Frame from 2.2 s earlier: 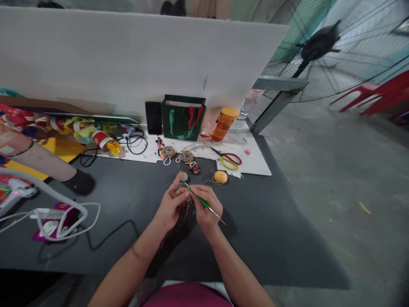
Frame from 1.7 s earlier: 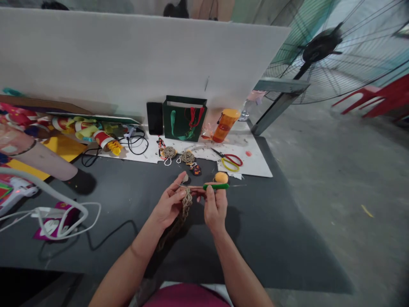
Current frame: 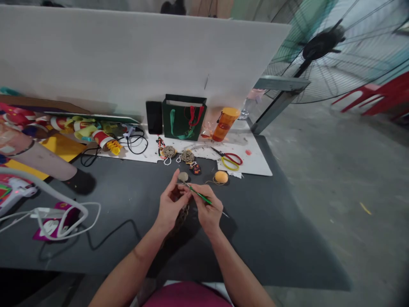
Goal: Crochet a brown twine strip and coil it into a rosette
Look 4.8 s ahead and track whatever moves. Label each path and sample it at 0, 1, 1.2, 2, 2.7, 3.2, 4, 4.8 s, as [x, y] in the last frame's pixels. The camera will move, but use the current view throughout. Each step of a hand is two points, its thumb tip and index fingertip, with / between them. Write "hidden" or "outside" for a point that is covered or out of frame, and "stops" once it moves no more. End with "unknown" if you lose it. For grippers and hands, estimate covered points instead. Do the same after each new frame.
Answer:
green-handled crochet hook: [204, 199] [202, 200] [207, 201] [203, 203] [212, 185] [211, 192] [210, 185] [205, 188]
left hand: [192, 193]/[179, 170] [188, 190]/[181, 171] [188, 189]/[186, 174] [191, 193]/[184, 174] [189, 194]/[188, 178] stops
right hand: [194, 191]/[191, 189] [193, 195]/[188, 192] [195, 195]/[190, 191] [193, 196]/[189, 193] [205, 186]/[201, 186] [200, 190]/[196, 189] [200, 185]/[198, 185] [193, 188]/[193, 186]

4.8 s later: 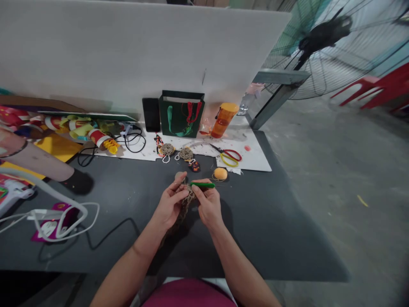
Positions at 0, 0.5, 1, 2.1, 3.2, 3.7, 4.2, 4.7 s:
green-handled crochet hook: [204, 185] [202, 197] [212, 180] [208, 185] [207, 186] [210, 189] [207, 183] [208, 182]
left hand: [189, 192]/[186, 174] [192, 192]/[179, 169] [186, 189]/[184, 173] [191, 193]/[185, 171] [192, 194]/[188, 176] [188, 189]/[184, 173] stops
right hand: [192, 186]/[192, 184] [193, 190]/[189, 188] [204, 182]/[201, 182] [199, 185]/[198, 185] [200, 185]/[198, 185] [198, 187]/[195, 186] [199, 183]/[198, 184] [199, 183]/[198, 182]

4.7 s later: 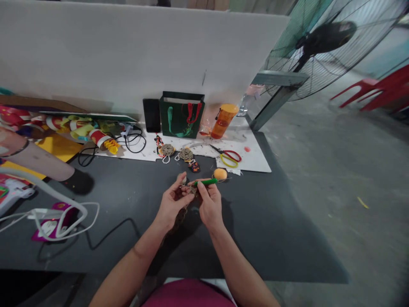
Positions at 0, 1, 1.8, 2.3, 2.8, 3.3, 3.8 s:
green-handled crochet hook: [207, 182] [204, 185] [204, 185] [203, 187] [210, 184] [215, 181] [208, 202]
left hand: [195, 196]/[186, 173] [190, 193]/[184, 173] [192, 195]/[187, 173] [190, 195]/[188, 174] [192, 196]/[185, 172] [187, 190]/[183, 172] [188, 189]/[182, 172]
right hand: [198, 183]/[197, 182] [194, 186]/[194, 185] [193, 187]/[193, 186] [193, 188]/[192, 187] [198, 185]/[198, 185] [207, 183]/[204, 183] [194, 194]/[191, 192]

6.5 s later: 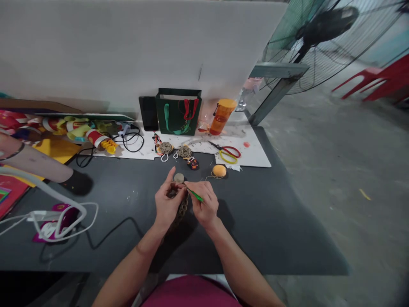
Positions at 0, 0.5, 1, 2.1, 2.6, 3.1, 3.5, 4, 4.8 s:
green-handled crochet hook: [197, 196] [213, 181] [212, 182] [211, 185] [211, 187] [202, 194] [198, 196] [206, 190] [212, 183]
right hand: [193, 193]/[185, 187] [204, 181]/[201, 181] [203, 182]/[200, 182] [201, 185]/[195, 183] [200, 186]/[192, 184] [193, 190]/[185, 187] [190, 190]/[183, 186] [195, 188]/[191, 185] [200, 183]/[198, 181]

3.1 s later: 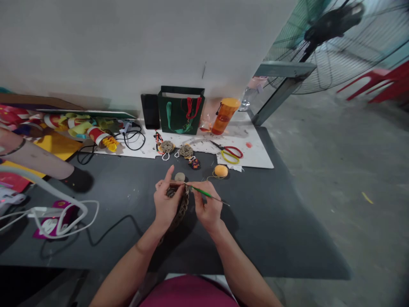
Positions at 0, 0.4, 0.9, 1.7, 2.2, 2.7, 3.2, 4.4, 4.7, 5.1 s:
green-handled crochet hook: [204, 194] [200, 196] [208, 190] [214, 183] [216, 182] [207, 194] [208, 186] [204, 189] [199, 188] [201, 187]
right hand: [195, 190]/[187, 186] [192, 190]/[185, 186] [197, 187]/[193, 185] [202, 182]/[200, 181] [205, 182]/[202, 180] [196, 189]/[193, 186] [198, 184]/[194, 181] [191, 185]/[187, 184] [188, 187]/[186, 185] [189, 184]/[189, 186]

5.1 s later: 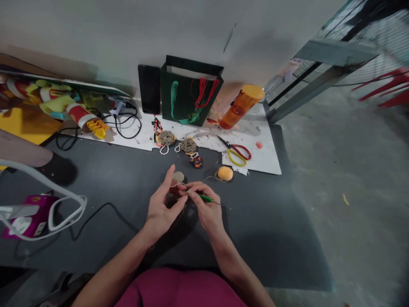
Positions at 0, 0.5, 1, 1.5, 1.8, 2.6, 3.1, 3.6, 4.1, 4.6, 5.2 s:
green-handled crochet hook: [203, 197] [205, 200] [204, 203] [207, 198] [207, 198] [210, 188] [210, 203] [215, 189] [218, 192] [220, 213] [216, 210]
right hand: [189, 191]/[189, 193] [193, 190]/[188, 194] [192, 194]/[187, 193] [195, 193]/[194, 189] [193, 193]/[195, 189] [201, 189]/[202, 185] [196, 196]/[200, 196] [206, 189]/[204, 189] [210, 193]/[207, 192] [200, 203]/[197, 201] [197, 201]/[195, 199]

